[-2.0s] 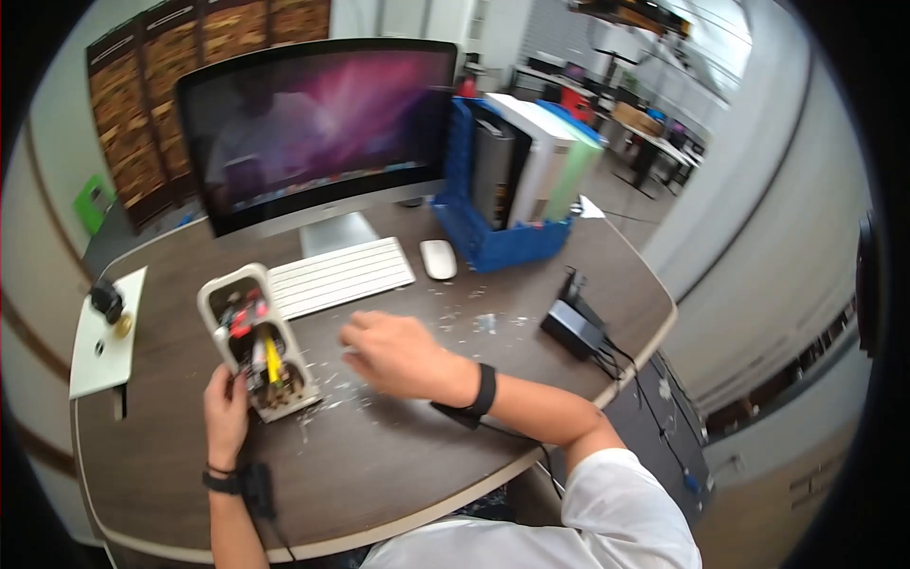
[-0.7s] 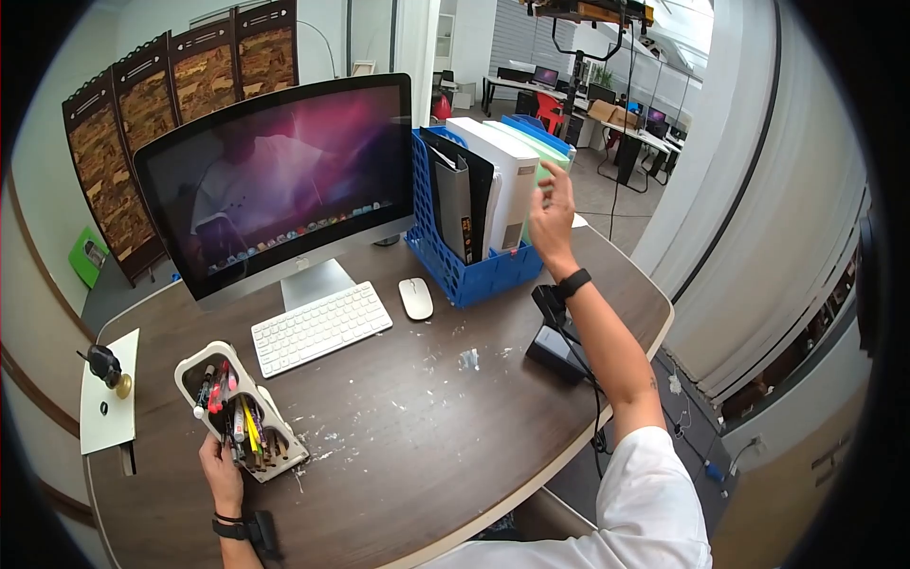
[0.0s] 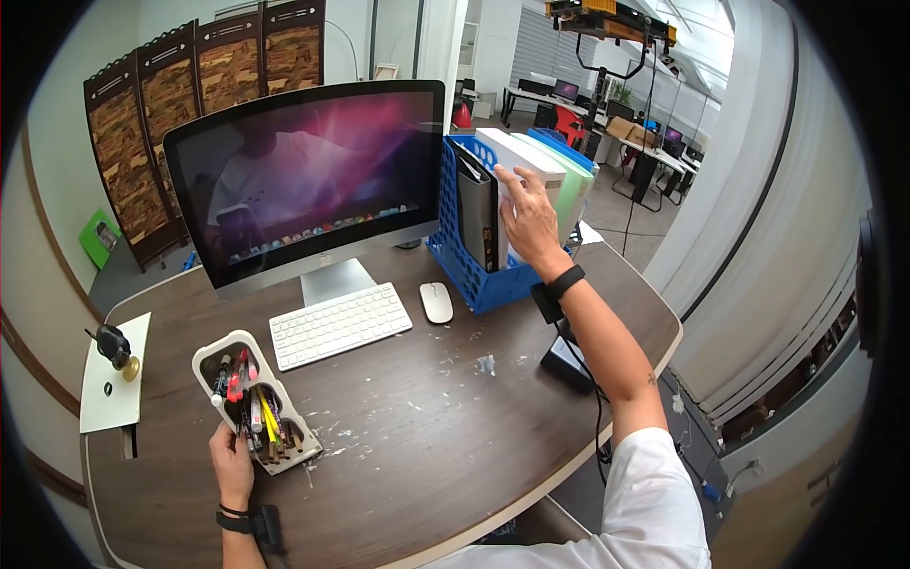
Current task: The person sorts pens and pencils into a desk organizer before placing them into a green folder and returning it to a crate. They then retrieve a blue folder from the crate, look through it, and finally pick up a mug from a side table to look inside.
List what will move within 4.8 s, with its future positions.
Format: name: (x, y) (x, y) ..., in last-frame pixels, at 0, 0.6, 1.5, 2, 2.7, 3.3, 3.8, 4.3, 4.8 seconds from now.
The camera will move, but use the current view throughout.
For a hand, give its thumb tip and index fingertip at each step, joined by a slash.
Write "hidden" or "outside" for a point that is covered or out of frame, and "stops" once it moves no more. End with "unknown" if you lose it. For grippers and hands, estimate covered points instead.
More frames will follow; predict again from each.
light green folder: (572, 188) (571, 180) (563, 179) (608, 131) (339, 451) (431, 435) (468, 434) (469, 445) (422, 467)
left hand: (241, 431)/(245, 420) (243, 431)/(247, 426) (245, 431)/(247, 428) (205, 425)/(212, 427) (333, 509)/(300, 438) (462, 498)/(389, 380) (465, 455)/(433, 377) (403, 443)/(410, 398) (290, 506)/(285, 454)
right hand: (507, 198)/(502, 169) (534, 188)/(549, 166) (575, 183)/(595, 168) (691, 151)/(715, 145) (460, 329)/(455, 282) (455, 408)/(444, 381) (493, 420)/(463, 372) (479, 453)/(471, 355) (554, 448)/(549, 381)

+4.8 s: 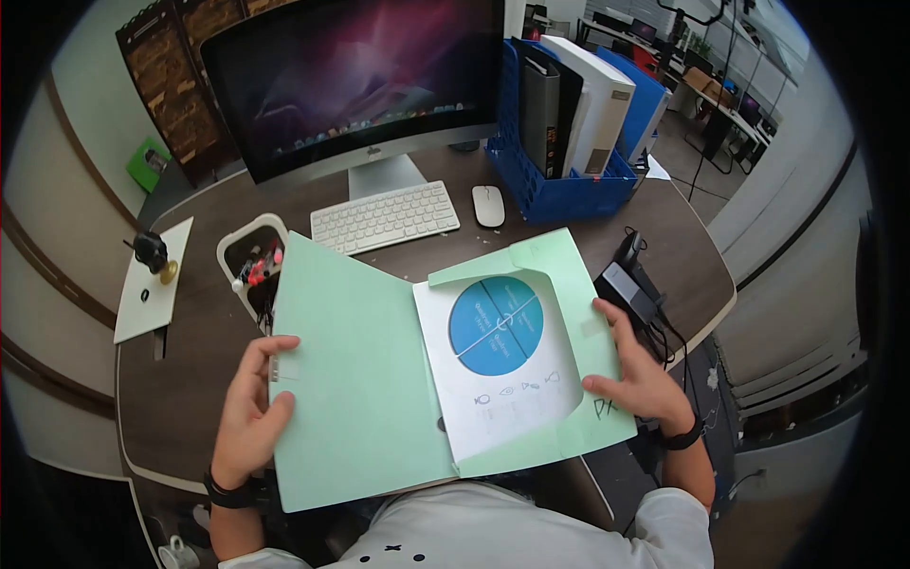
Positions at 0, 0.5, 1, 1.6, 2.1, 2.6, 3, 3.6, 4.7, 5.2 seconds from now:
light green folder: (438, 373) (429, 387) (417, 407) (367, 411) (340, 391) stops
white and gray desk organizer: (256, 267) (256, 267) (281, 276) (283, 258) stops
bunch of red, pink and black pens: (260, 267) (260, 267) (260, 267) (260, 267) (260, 267) (248, 239) (255, 240) (240, 241) (244, 412) (380, 361)
left hand: (290, 401)/(295, 342) (279, 439)/(273, 396) (273, 476)/(263, 445) (237, 472)/(226, 443) (205, 417)/(198, 384) (236, 268)/(244, 214) (244, 250)/(244, 233) (215, 245)/(215, 232) (217, 436)/(217, 418) (335, 390)/(332, 373)
right hand: (588, 382)/(597, 303) (572, 392)/(573, 326) (558, 392)/(551, 325) (499, 407)/(495, 336) (463, 395)/(463, 322) (462, 394)/(461, 323) (458, 390)/(459, 321) (458, 387)/(458, 318) (460, 383)/(461, 317) (464, 378)/(462, 318)

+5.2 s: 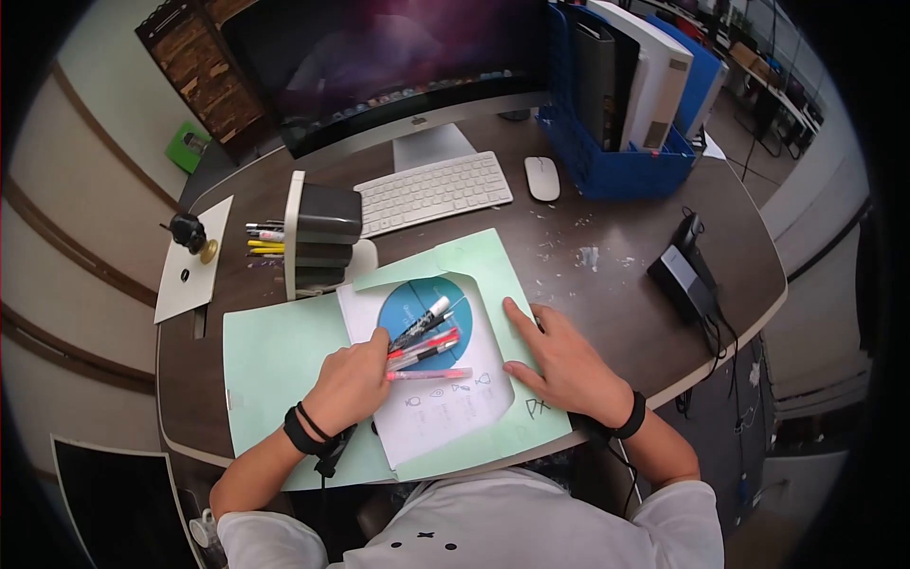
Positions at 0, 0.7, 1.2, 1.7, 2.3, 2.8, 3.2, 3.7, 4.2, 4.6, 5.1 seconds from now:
bunch of red, pink and black pens: (424, 344) (454, 341) (475, 342) (458, 338) stops
bunch of yellow and dark pens and pencils: (266, 239) (266, 239) (266, 239) (266, 239) (277, 243) (288, 239) (288, 238) (280, 237) (251, 250) (245, 285) (333, 411)
left hand: (376, 373)/(374, 355) (432, 376)/(425, 353) (471, 354)/(446, 336) (238, 295)/(243, 296) (270, 263)/(271, 214) (275, 250)/(273, 231) (278, 243)/(281, 231) (257, 236)/(261, 227) (213, 267)/(214, 255) (216, 310)/(216, 298) (303, 429)/(306, 406)

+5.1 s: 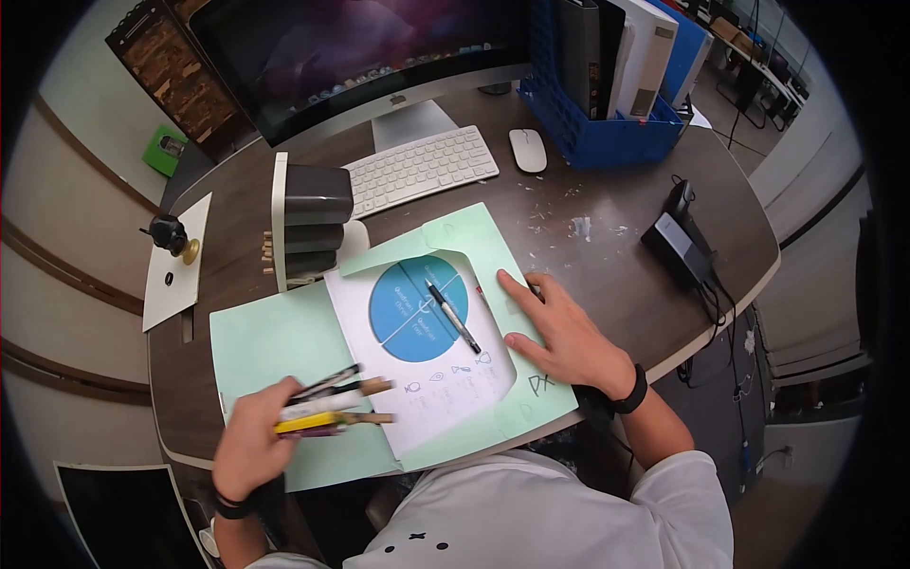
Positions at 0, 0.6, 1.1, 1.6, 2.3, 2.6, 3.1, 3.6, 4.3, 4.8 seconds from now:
bunch of yellow and dark pens and pencils: (330, 404) (420, 330) (447, 326) (472, 334) stops
left hand: (300, 426)/(301, 402) (432, 367)/(429, 376) (453, 349)/(454, 341) (453, 359)/(441, 321) (462, 363)/(457, 316) (464, 365)/(463, 324) stops

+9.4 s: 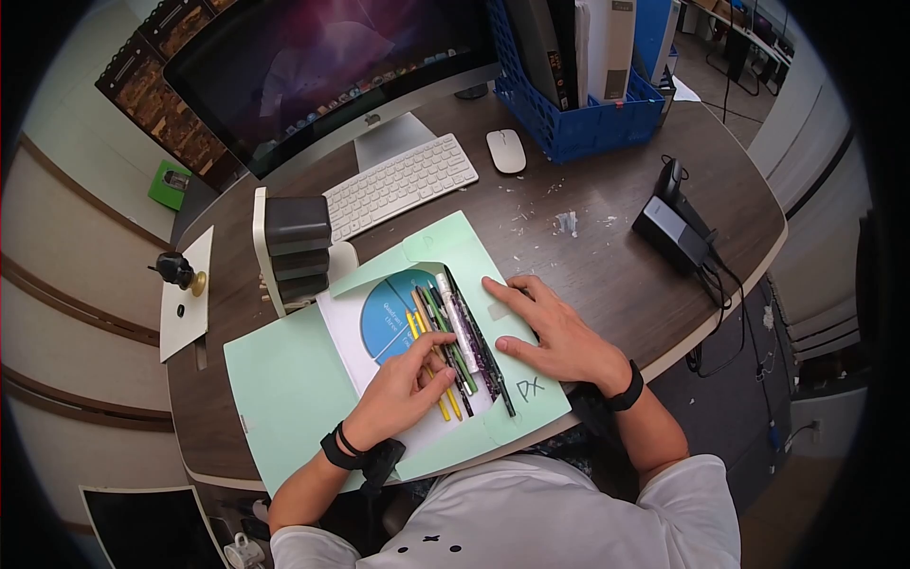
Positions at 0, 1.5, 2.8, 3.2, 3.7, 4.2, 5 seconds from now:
light green folder: (375, 363) (375, 363) (340, 389) (436, 346) (444, 342) (469, 284) (486, 188)
left hand: (450, 374)/(452, 342) (431, 359)/(446, 337) (176, 471)/(207, 414) (428, 429)/(417, 374) (362, 368)/(358, 338) (407, 330)/(379, 281) (502, 287)/(442, 236)
right hand: (502, 345)/(490, 283) (501, 346)/(487, 282) (497, 343)/(483, 283) (514, 342)/(513, 283) (520, 365)/(535, 293) (565, 354)/(591, 267) (507, 379)/(524, 280)

